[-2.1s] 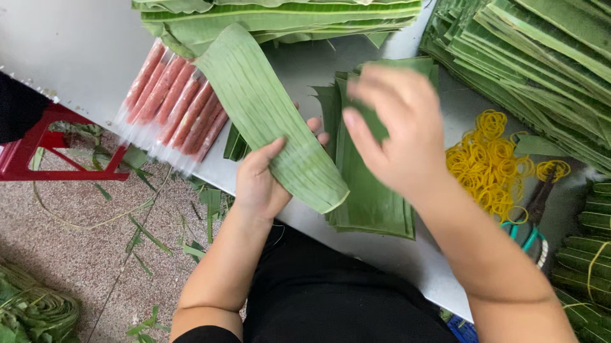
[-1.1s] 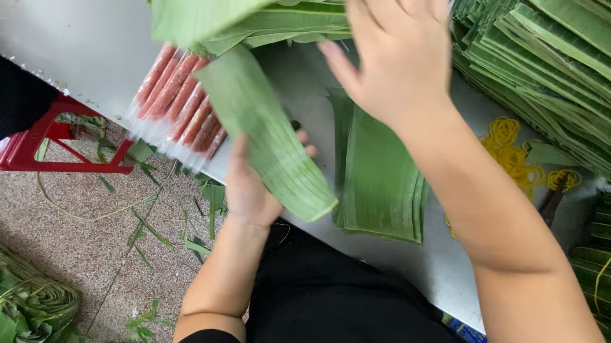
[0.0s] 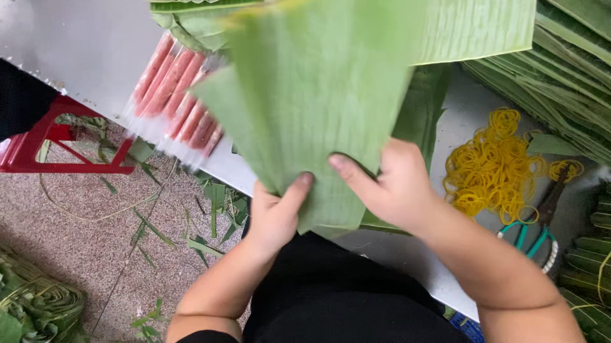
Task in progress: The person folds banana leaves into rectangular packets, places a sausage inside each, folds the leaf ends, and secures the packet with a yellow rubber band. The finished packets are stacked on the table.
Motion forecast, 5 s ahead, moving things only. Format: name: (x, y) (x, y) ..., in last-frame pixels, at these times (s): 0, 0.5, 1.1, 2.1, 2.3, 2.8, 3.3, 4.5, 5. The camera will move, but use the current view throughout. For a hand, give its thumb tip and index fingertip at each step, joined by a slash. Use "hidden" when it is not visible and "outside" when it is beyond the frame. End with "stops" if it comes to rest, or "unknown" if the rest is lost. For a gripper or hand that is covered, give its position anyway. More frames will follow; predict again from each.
narrow banana leaf strip: (243, 129) (207, 120) (385, 197) (362, 239) (369, 242) (398, 155) (381, 164) (386, 164) (388, 152)
plastic-wrapped pink sausage: hidden hidden hidden hidden hidden hidden (224, 108) (377, 189) hidden
left hand: (297, 177)/(298, 164) (265, 143)/(263, 131) (363, 229)/(379, 212) (371, 226)/(384, 215) (373, 241)/(378, 229) (224, 131)/(220, 114) (215, 114)/(208, 108) (362, 194)/(352, 192) (374, 183)/(374, 171)
right hand: (338, 173)/(341, 144) (454, 198)/(451, 181) (411, 167)/(391, 142) (374, 212)/(384, 193) (377, 209)/(390, 205) (389, 201)/(377, 181) (362, 216)/(357, 183) (396, 192)/(408, 193) (394, 190)/(392, 177)

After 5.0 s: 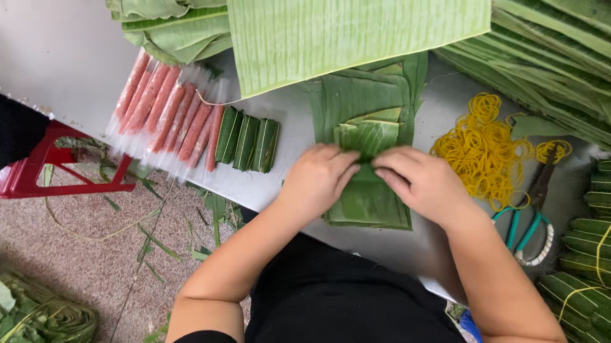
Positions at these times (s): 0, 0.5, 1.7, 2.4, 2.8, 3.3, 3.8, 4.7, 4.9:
narrow banana leaf strip: (369, 143) (369, 137) (362, 169) (366, 161) (358, 168) hidden hidden hidden hidden
banana leaf wrapper packet: (363, 100) (363, 100) (363, 100) (366, 125) (360, 156) (361, 148) (356, 116) (332, 137) (315, 168)
left hand: (357, 175)/(357, 163) (359, 168)/(358, 156) (353, 229)/(363, 199) (360, 165)/(358, 150) (352, 183)/(351, 164) (352, 164)/(348, 148) (351, 131)/(350, 117) (351, 155)/(347, 121) (336, 177)/(335, 149)
right hand: (377, 180)/(375, 167) (376, 174)/(374, 158) (375, 229)/(369, 177) (371, 191)/(374, 170) (366, 183)/(363, 161) (366, 170)/(363, 146) (366, 139)/(361, 116) (352, 162)/(361, 117) (342, 208)/(337, 163)

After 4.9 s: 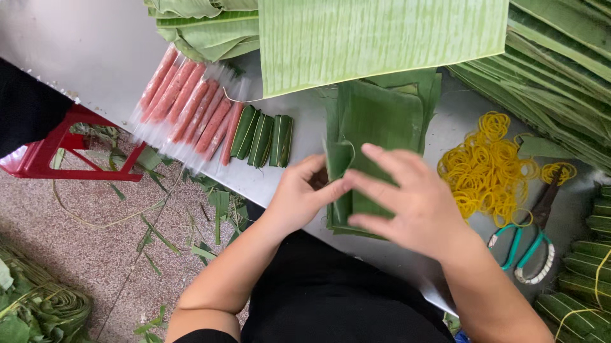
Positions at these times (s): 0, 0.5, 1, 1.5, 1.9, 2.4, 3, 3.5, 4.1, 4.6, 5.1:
banana leaf wrapper packet: (340, 176) (358, 204) (369, 224) (363, 220) (376, 214) (385, 221) (377, 212) (373, 203) (330, 146) (381, 210) (376, 224)
yellow rubber band: hidden hidden hidden hidden hidden hidden (442, 169) (385, 182) (364, 189) (408, 220) (391, 233)
left hand: (349, 184)/(349, 155) (347, 248)/(353, 168) (352, 226)/(375, 195) (359, 236)/(366, 191) (357, 242)/(382, 187) (378, 251)/(386, 183) (370, 258)/(375, 170) (365, 239)/(371, 161) (329, 171)/(356, 132) (392, 244)/(376, 171) (370, 267)/(393, 184)
right hand: (355, 215)/(354, 171) (365, 244)/(361, 194) (358, 231)/(355, 209) (363, 236)/(363, 202) (388, 200)/(383, 189) (434, 174)/(427, 169) (457, 179)/(459, 170) (401, 196)/(397, 199) (394, 248)/(383, 241) (395, 220)/(378, 187) (401, 205)/(381, 197)

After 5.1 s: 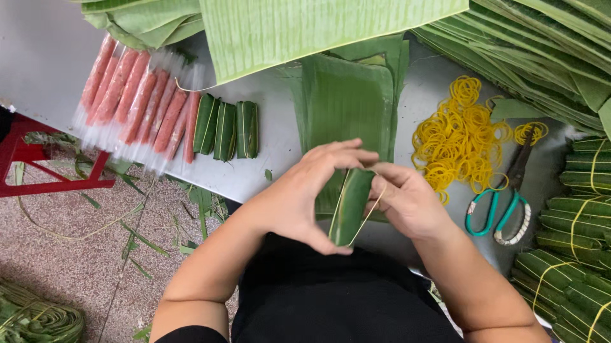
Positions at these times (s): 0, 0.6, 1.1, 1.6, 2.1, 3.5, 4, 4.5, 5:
large pale banana leaf sheet: (327, 25) (327, 25) (331, 63) (402, 63) (313, 80) (326, 194) (351, 209) (360, 142) (356, 139)
banana leaf wrapper packet: (350, 207) (218, 123) (210, 120) stops
plastic-wrapped pink sausage: (191, 127) (191, 127) (191, 127) (191, 127) (191, 127) (191, 127) (191, 127) (191, 127) (199, 101)
left hand: (349, 250)/(363, 164) (236, 165)/(209, 102) (249, 97)/(269, 83) (142, 92)/(136, 76) (272, 117)/(280, 97) (291, 146)/(335, 150) (351, 219)/(340, 213) (201, 121)/(192, 111) (208, 119)/(191, 99)
right hand: (377, 184)/(358, 179) (330, 78)/(313, 71) (369, 130)/(358, 139) (425, 135)/(399, 152) (385, 113)/(372, 122) (356, 204)/(324, 190) (362, 192)/(363, 180) (357, 184)/(338, 169) (338, 197)/(333, 172)

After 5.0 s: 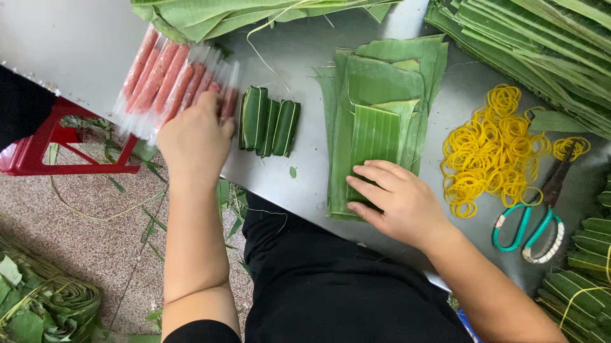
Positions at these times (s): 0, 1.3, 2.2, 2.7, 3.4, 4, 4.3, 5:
large pale banana leaf sheet: (378, 148) (379, 144) (379, 133) (371, 161) (375, 151) hidden hidden hidden
banana leaf wrapper packet: (380, 84) (380, 84) (380, 84) (380, 84) (377, 121) (375, 142) (376, 118) (383, 76)
plastic-wrapped pink sausage: (228, 105) (372, 181) (356, 178) (347, 177) hidden hidden hidden hidden
left hand: (229, 119)/(213, 100) (353, 191)/(348, 175) (369, 163)/(368, 149) (357, 214)/(363, 202) (365, 181)/(367, 164) (364, 159)/(363, 140) (371, 124)/(368, 109) (368, 94)/(380, 50)
right hand: (354, 204)/(351, 179) (384, 189)/(391, 181) (385, 168)/(383, 149) (383, 202)/(377, 177) (381, 185)/(380, 160) (381, 155)/(382, 134) (380, 134)/(382, 115) (384, 95)/(393, 59)

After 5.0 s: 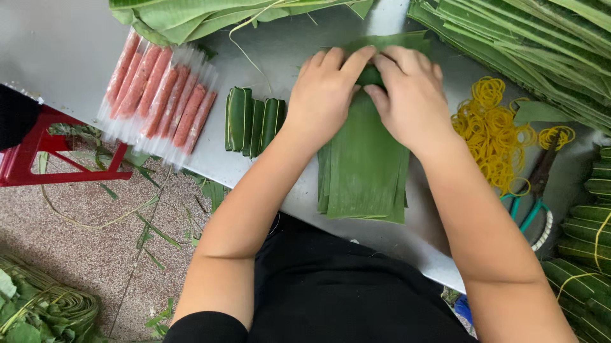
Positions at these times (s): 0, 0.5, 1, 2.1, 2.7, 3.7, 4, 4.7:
banana leaf wrapper packet: (368, 74) (343, 164) (372, 190) (369, 225) (375, 210) (359, 201) (344, 214) (286, 145)
yellow rubber band: hidden hidden hidden hidden hidden (423, 146) (384, 179) (328, 183)
left hand: (355, 92)/(364, 48) (347, 175)/(358, 136) (357, 211)/(362, 139) (352, 228)/(379, 201) (360, 229)/(378, 186) (354, 250)/(350, 160) (340, 264)/(357, 167) (299, 185)/(304, 121)
right hand: (371, 93)/(378, 57) (361, 190)/(366, 131) (365, 227)/(377, 154) (350, 239)/(353, 209) (386, 198)/(378, 193) (439, 158)/(441, 151) (395, 176)/(390, 182) (359, 250)/(353, 234)

